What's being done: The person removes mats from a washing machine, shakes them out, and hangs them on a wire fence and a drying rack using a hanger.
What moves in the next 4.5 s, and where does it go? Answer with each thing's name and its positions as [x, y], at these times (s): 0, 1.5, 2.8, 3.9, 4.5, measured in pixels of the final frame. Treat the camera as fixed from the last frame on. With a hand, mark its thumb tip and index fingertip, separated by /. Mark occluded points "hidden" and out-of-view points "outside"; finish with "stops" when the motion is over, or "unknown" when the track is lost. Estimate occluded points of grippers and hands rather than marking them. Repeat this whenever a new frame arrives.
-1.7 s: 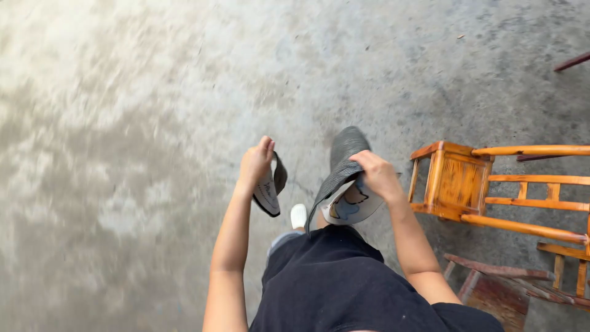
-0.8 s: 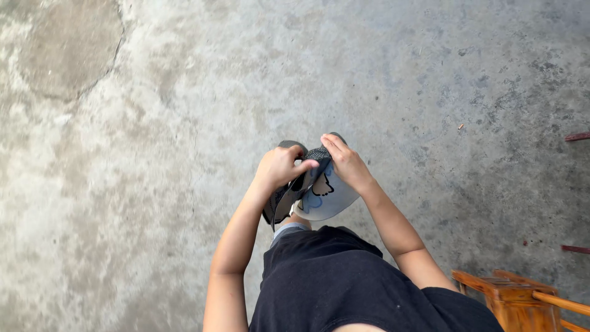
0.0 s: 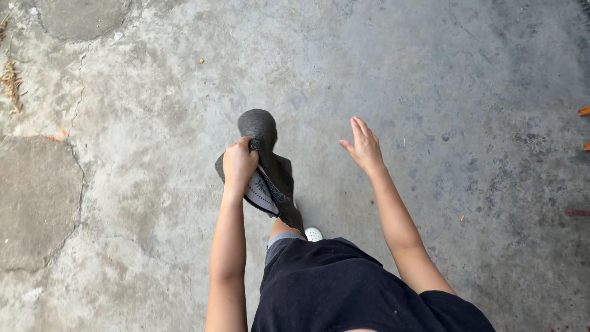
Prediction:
grey floral mat with black border: [254, 183] outside outside outside outside
cartoon-print mat with dark backing: [270, 157] outside outside outside outside
left hand: [250, 151]/[251, 138] outside outside outside outside
right hand: [340, 141]/[354, 118] outside outside outside outside

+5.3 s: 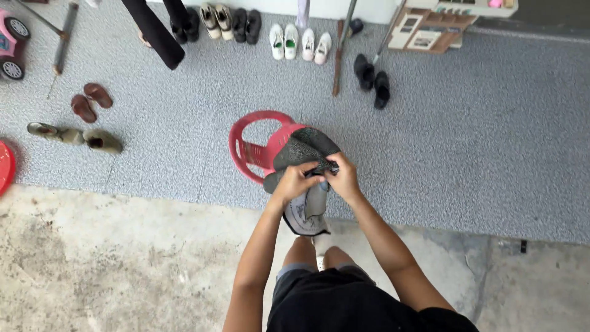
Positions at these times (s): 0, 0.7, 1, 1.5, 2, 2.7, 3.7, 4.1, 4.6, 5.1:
grey floral mat with black border: [301, 197] [253, 169] [253, 168] [260, 170] [248, 171] [215, 258] [192, 299] [117, 280] [33, 214] [8, 85]
cartoon-print mat with dark backing: [309, 152] [287, 133] [284, 133] [287, 140] [280, 137] stops
left hand: [320, 173]/[314, 160] [227, 167]/[225, 168] [229, 170]/[227, 171] [239, 169]/[238, 170] [221, 175]/[220, 178] [180, 292]/[171, 293] outside outside outside outside
right hand: [326, 168]/[328, 156] [282, 134]/[278, 122] [276, 159]/[264, 151] [273, 153]/[271, 158] [282, 154]/[278, 154] [201, 173]/[191, 180] [159, 249]/[156, 257] [121, 216]/[113, 225] [47, 182]/[28, 183] [21, 74]/[12, 63]

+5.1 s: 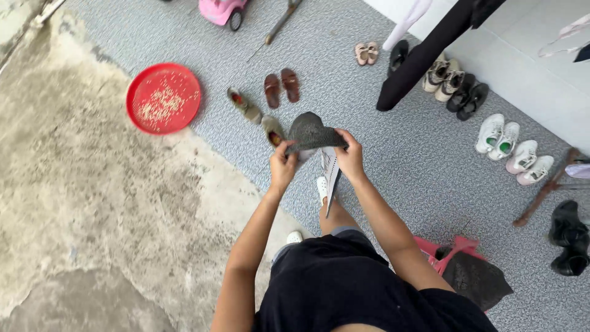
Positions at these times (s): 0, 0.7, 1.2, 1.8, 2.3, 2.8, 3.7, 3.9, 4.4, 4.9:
grey floral mat with black border: [313, 143] [315, 11] outside outside outside outside outside outside outside [232, 83]
white wire hanger: hidden hidden outside outside outside outside outside outside outside [181, 42]
left hand: [293, 154]/[296, 141] outside outside outside outside outside outside outside outside [185, 58]/[186, 64]
right hand: [332, 141]/[333, 129] [347, 9]/outside outside outside outside outside outside outside outside [212, 44]/[202, 50]

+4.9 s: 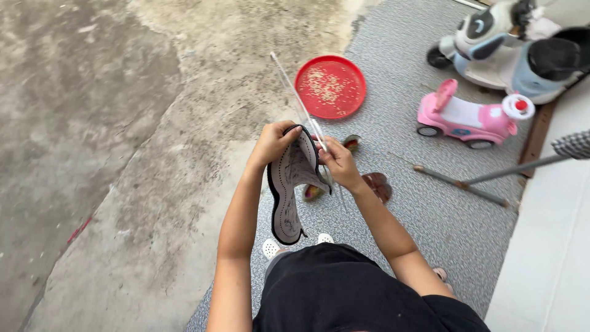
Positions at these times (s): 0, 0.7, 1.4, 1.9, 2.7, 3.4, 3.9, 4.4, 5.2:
grey floral mat with black border: [292, 175] [190, 184] [190, 182] [191, 152] [210, 149] [193, 171] [192, 176] [202, 152] [112, 64]
white wire hanger: [309, 124] [167, 144] [192, 186] [184, 207] [186, 188] [170, 174] [174, 154] [189, 126] [100, 51]
left hand: [299, 130]/[299, 130] [168, 169]/[154, 164] [182, 183]/[187, 180] [176, 204]/[179, 199] [181, 185]/[182, 186] [161, 168]/[162, 169] [190, 155]/[185, 149] [194, 149]/[188, 144] [79, 75]/[62, 66]
right hand: [321, 151]/[314, 142] [197, 163]/[196, 160] [196, 170]/[194, 167] [228, 101]/[226, 96] [249, 119]/[240, 105] [250, 157]/[248, 149] [231, 150]/[223, 145] [235, 112]/[230, 110] [151, 42]/[143, 40]

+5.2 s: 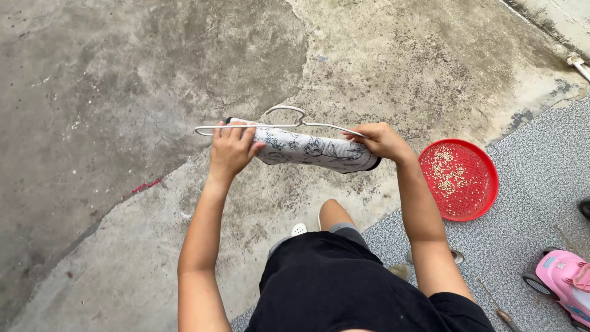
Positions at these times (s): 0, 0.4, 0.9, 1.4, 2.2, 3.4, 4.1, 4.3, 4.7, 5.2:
grey floral mat with black border: [302, 148] [317, 71] outside outside outside outside outside outside outside outside
white wire hanger: [297, 127] [306, 30] outside outside outside outside outside outside outside outside
left hand: [264, 146]/[252, 128] [269, 52]/[269, 31] outside outside outside outside outside outside outside outside
right hand: [356, 138]/[347, 133] [361, 42]/[349, 38] outside outside outside outside outside outside outside outside

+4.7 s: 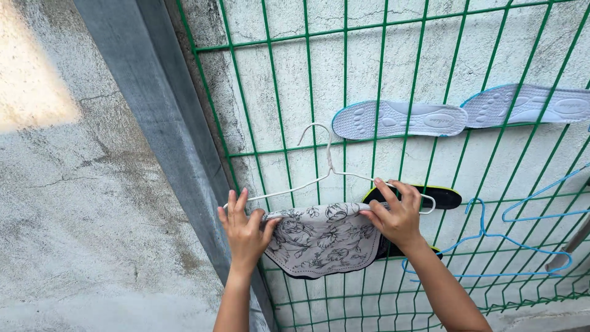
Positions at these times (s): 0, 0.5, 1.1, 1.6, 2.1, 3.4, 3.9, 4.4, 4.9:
grey floral mat with black border: [321, 238] [327, 191] [336, 165] [328, 177] [321, 187] hidden hidden hidden hidden
white wire hanger: [330, 182] [335, 126] [341, 88] [322, 100] [320, 108] hidden hidden hidden hidden
left hand: [278, 218]/[262, 216] [278, 159]/[261, 158] [285, 126]/[270, 121] [271, 143]/[257, 139] [276, 160]/[252, 138] outside unknown
right hand: [362, 212]/[375, 207] [366, 159]/[380, 154] [374, 121]/[391, 114] [357, 133]/[374, 126] [352, 153]/[361, 134] unknown

